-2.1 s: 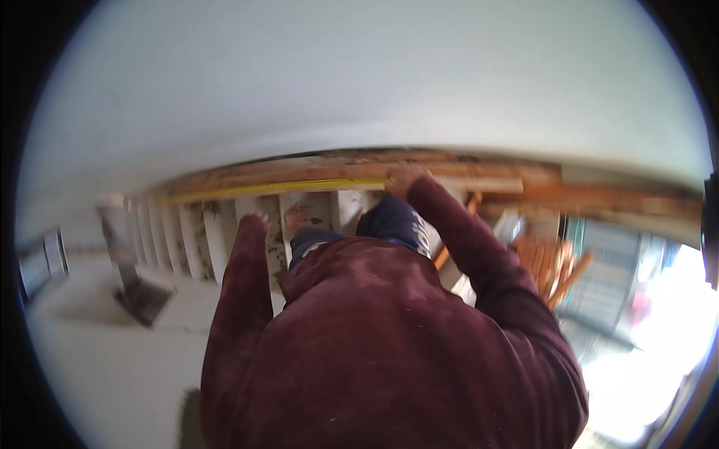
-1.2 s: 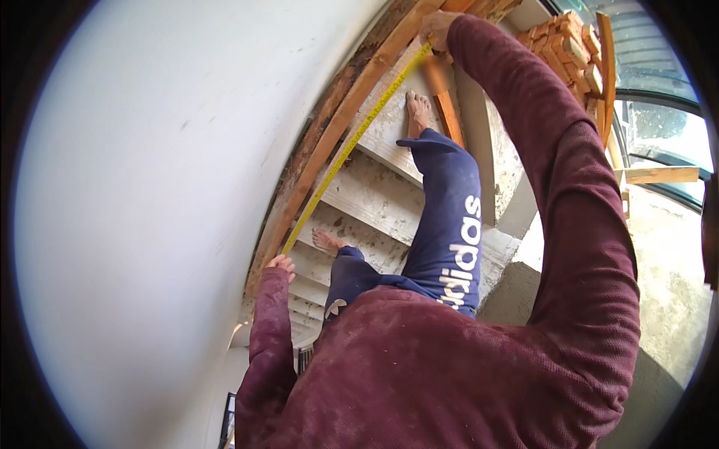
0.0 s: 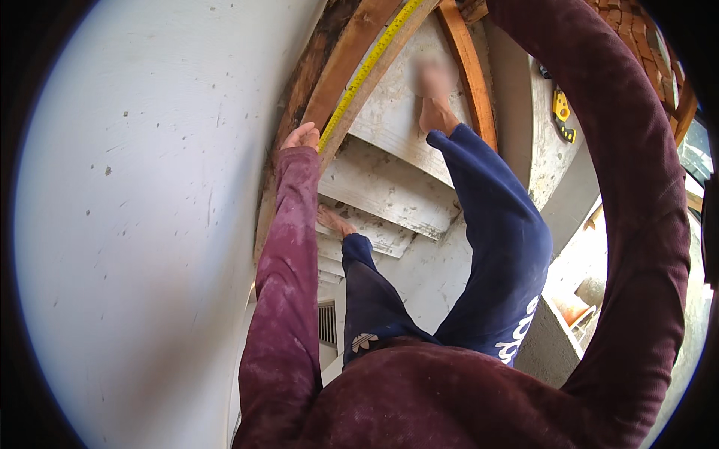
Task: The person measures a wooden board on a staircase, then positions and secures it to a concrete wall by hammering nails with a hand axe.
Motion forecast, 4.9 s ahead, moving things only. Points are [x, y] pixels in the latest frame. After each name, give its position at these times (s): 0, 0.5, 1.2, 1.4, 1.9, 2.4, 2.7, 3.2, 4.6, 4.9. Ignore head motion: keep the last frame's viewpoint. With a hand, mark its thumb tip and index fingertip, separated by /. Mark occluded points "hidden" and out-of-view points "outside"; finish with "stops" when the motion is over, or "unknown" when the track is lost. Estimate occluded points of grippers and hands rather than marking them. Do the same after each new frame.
yellow tape measure: [366, 67] [373, 52] [426, 1] outside [425, 61] [384, 216] [397, 216] [446, 207] [524, 187] [549, 166]
long pale wooden beam: [351, 112] [352, 109] [379, 81] [381, 69] [386, 55] [372, 83] [351, 143] [361, 121] [367, 104] [363, 114]
left hand: [315, 130]/[310, 123] [328, 143]/[324, 134] outside outside outside outside outside outside stops
right hand: outside outside outside outside [475, 22]/[445, 7] [416, 183]/[410, 178] [425, 191]/[422, 186] [483, 183]/[478, 176] [568, 169]/[556, 123] [607, 149]/[596, 96]

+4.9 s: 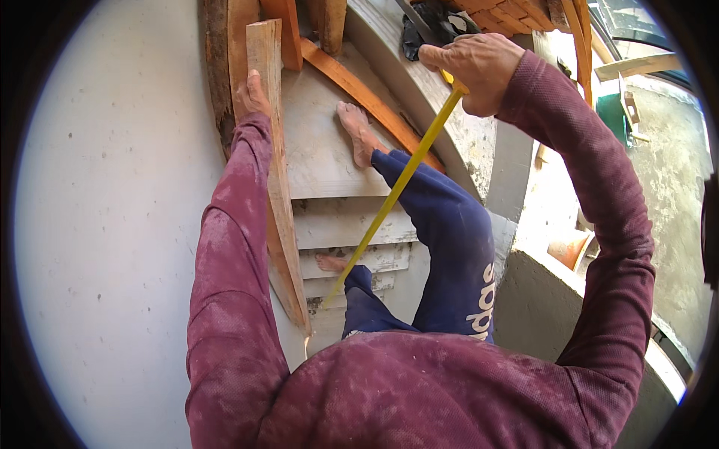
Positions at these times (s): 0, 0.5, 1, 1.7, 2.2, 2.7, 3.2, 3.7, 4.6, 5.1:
yellow tape measure: [416, 159] [433, 144] [411, 195] [554, 176] [523, 214] [580, 180] [627, 202] [544, 38] outside outside
long pale wooden beam: [280, 191] [281, 190] [279, 187] [283, 179] [279, 187] [278, 184] [276, 183] [280, 183] [278, 160] [274, 132]
left hand: [253, 73]/[254, 78] [254, 72]/[255, 78] [254, 75]/[254, 82] [257, 74]/[258, 78] [251, 72]/[254, 77] [254, 80]/[249, 77] [245, 77]/[244, 78] [252, 88]/[259, 89] [251, 94]/[252, 93] [260, 101]/[261, 100]
right hand: [472, 101]/[429, 61] [502, 84]/[468, 55] [467, 149]/[446, 141] [659, 179]/[654, 172] [647, 293]/[640, 287] [632, 207]/[637, 208] [617, 190]/[615, 196] [530, 38]/[544, 37] [462, 27]/[459, 29] outside

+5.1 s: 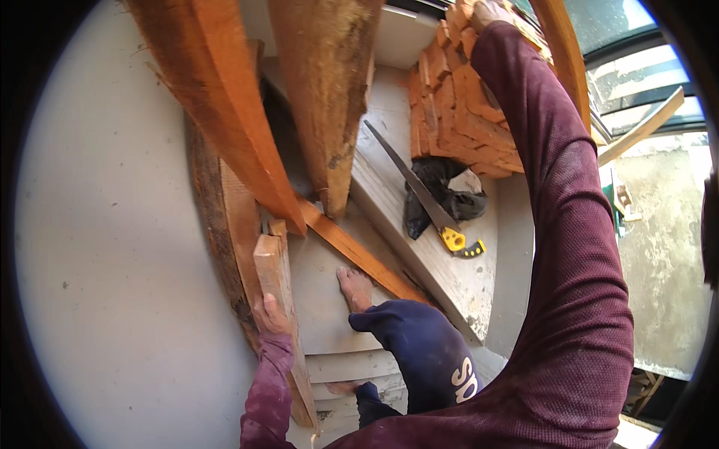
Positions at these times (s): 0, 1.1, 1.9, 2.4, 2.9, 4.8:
long pale wooden beam: [283, 309] [278, 242] [277, 239] [274, 242] [274, 251] [279, 304]
short orange wooden board: [362, 258] [362, 258] [362, 258] [362, 258] [362, 258] [344, 240]
small thin nail: hidden [275, 279] [267, 281] [275, 274] [323, 282] hidden
left hand: [268, 295]/[267, 280] [272, 267]/[272, 256] [278, 266]/[274, 257] [287, 271]/[277, 258] [271, 273]/[272, 264] [261, 285]/[256, 271]
right hand: [458, 15]/[456, 10] [285, 280]/[285, 279] [276, 286]/[280, 281] [281, 280]/[284, 273] [332, 287]/[335, 285] [372, 274]/[376, 247]

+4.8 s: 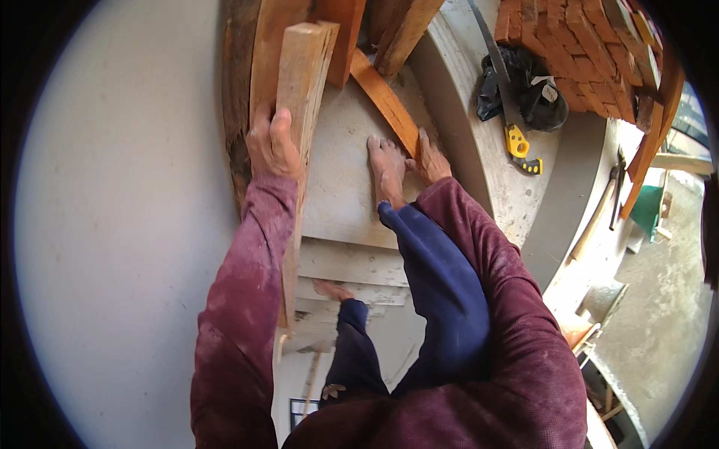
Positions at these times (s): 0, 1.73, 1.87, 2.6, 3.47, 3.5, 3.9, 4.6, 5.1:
long pale wooden beam: [301, 152] [333, 200] stops
short orange wooden board: [391, 110] hidden hidden hidden hidden hidden hidden [590, 82] [618, 105]
hand saw with yellow handle: [509, 110] [509, 110] [509, 110] [509, 110] [509, 110] [509, 110] [509, 110] [504, 105] [501, 14]
right hand: [411, 160]/[425, 130] [447, 402]/[496, 416] [421, 415]/[474, 420] [521, 257]/[519, 253] [604, 187]/[602, 179] [604, 181]/[601, 172] [546, 112]/[541, 97] [500, 171]/[499, 148] [454, 82]/[451, 67]

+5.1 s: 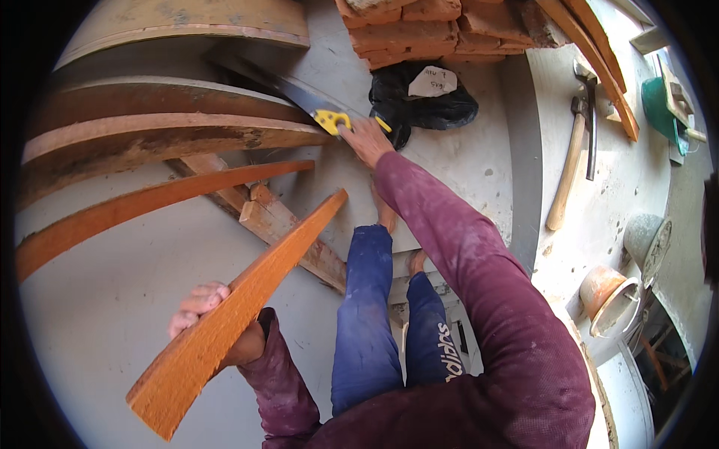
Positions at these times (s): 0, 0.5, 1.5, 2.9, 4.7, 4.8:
short orange wooden board: [245, 297] [239, 305] [168, 247] hidden hidden hidden
black plastic bag: [422, 99] [425, 115] [421, 115] [422, 125] stops
left hand: [200, 366]/[196, 321] [202, 391]/[201, 314] [158, 316]/[170, 223] unknown
right hand: [353, 139]/[343, 131] [451, 164]/[447, 162] [468, 110]/[466, 111] unknown

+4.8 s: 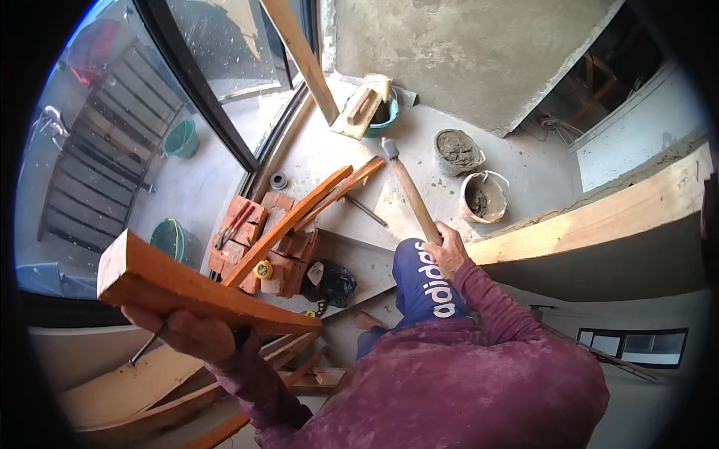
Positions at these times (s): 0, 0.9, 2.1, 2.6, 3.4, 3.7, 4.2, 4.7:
right hand: [426, 243]/[432, 239] outside unknown

